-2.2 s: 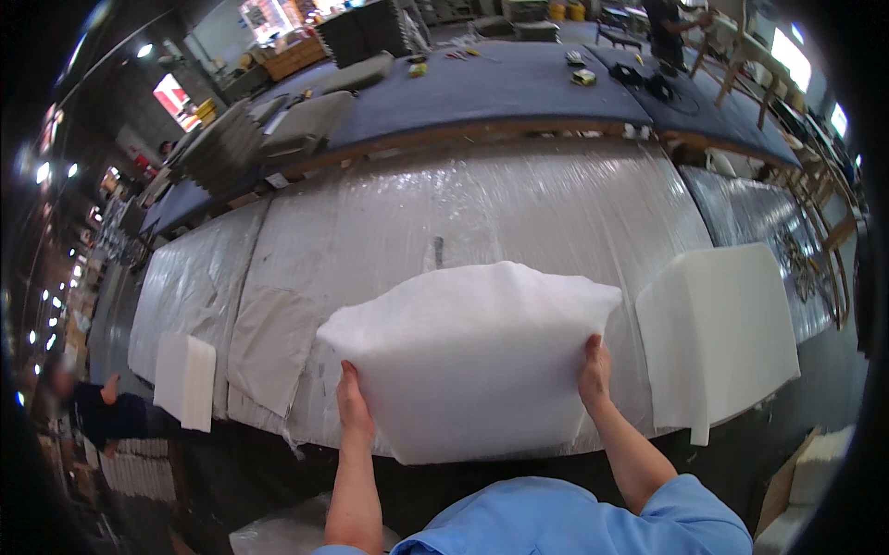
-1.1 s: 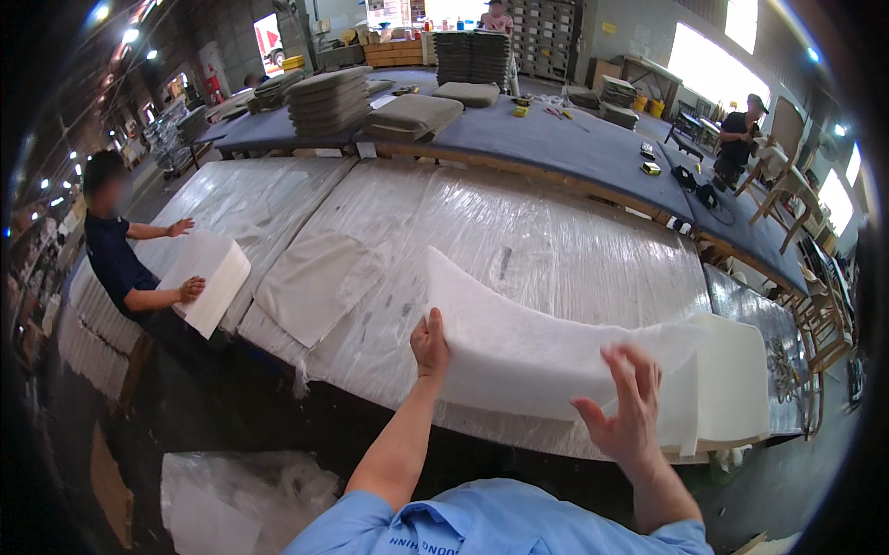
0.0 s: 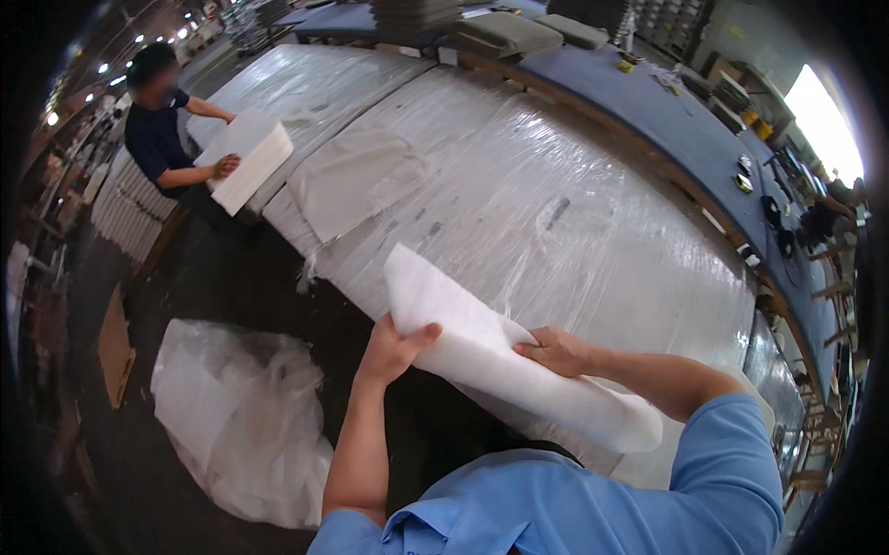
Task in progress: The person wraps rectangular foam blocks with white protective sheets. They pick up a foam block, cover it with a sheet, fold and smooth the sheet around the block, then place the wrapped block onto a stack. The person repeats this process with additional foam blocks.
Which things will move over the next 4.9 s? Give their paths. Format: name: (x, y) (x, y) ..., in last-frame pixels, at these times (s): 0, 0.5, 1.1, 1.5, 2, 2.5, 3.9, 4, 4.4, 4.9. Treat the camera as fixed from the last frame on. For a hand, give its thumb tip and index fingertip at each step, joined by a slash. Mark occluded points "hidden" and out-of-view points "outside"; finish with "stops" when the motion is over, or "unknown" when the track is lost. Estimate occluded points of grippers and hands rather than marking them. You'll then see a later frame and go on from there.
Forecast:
foam block covered in white sheet: (507, 361) (513, 337) (522, 326) (535, 331) (536, 319) (532, 307) (538, 320) (542, 321) (555, 319) (552, 319)
left hand: (434, 325)/(429, 311) (446, 349)/(448, 335) (524, 320)/(509, 290) (548, 329)/(544, 310) (557, 336)/(550, 310) (579, 384)/(574, 358) (567, 401)/(571, 361) stops
right hand: (515, 348)/(516, 353) (524, 316)/(520, 327) (526, 296)/(511, 308) (567, 324)/(536, 339) (554, 349)/(553, 361) (544, 347)/(540, 356) (549, 365)/(537, 374) (567, 354)/(545, 360) (574, 375)/(550, 375) (564, 373)/(557, 388)

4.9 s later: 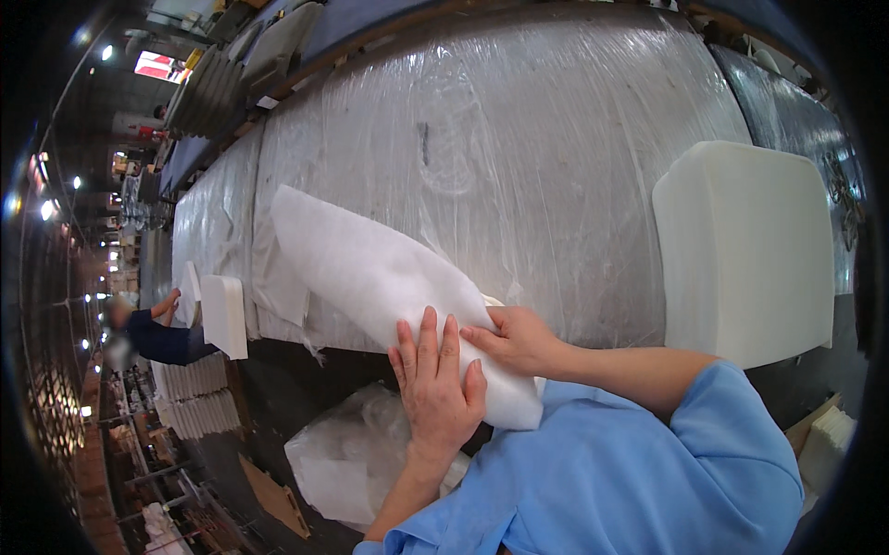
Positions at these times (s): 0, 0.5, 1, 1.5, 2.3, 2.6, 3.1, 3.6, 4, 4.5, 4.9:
foam block covered in white sheet: (410, 301) (399, 299) (405, 300) (403, 297) (389, 293) (388, 294) (391, 293) (398, 290) (392, 289) (403, 297) (398, 290)
left hand: (476, 367)/(449, 323) (492, 367)/(464, 324) (482, 369)/(447, 320) (484, 367)/(445, 318) (481, 368)/(415, 317) (427, 330)/(373, 297) (431, 326)/(384, 287) (428, 327)/(381, 285) (410, 309)/(373, 273) (394, 294)/(363, 261) (394, 288)/(357, 253)
right hand: (467, 333)/(487, 340) (462, 337)/(479, 334) (468, 310)/(470, 327) (465, 328)/(478, 322) (431, 316)/(435, 300) (430, 320)/(444, 305) (437, 306)/(444, 294) (411, 274)/(418, 268) (397, 283)/(396, 280) (410, 279)/(415, 277) (352, 239)/(374, 255)

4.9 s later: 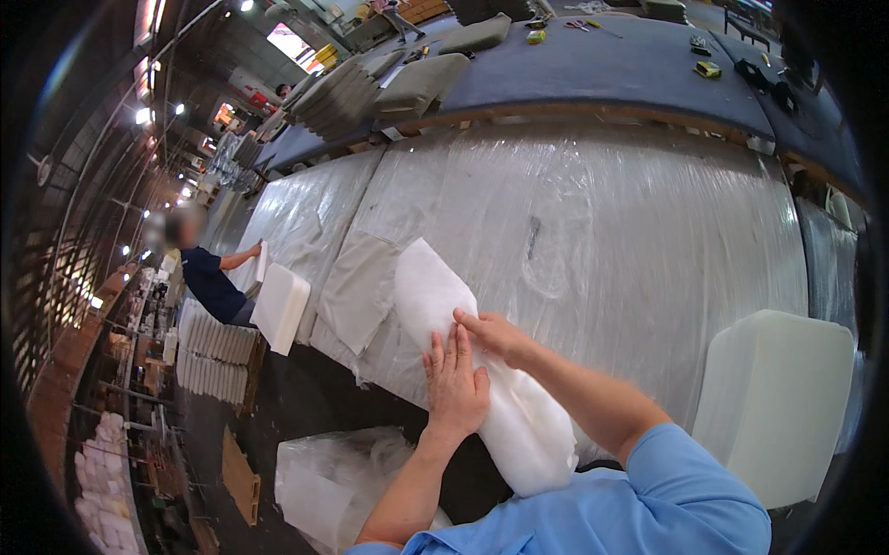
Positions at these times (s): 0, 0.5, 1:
left hand: (481, 370)/(459, 328) (450, 342)/(423, 310) unknown
right hand: (457, 313)/(465, 330) (457, 335)/(466, 346) (456, 331)/(464, 340)

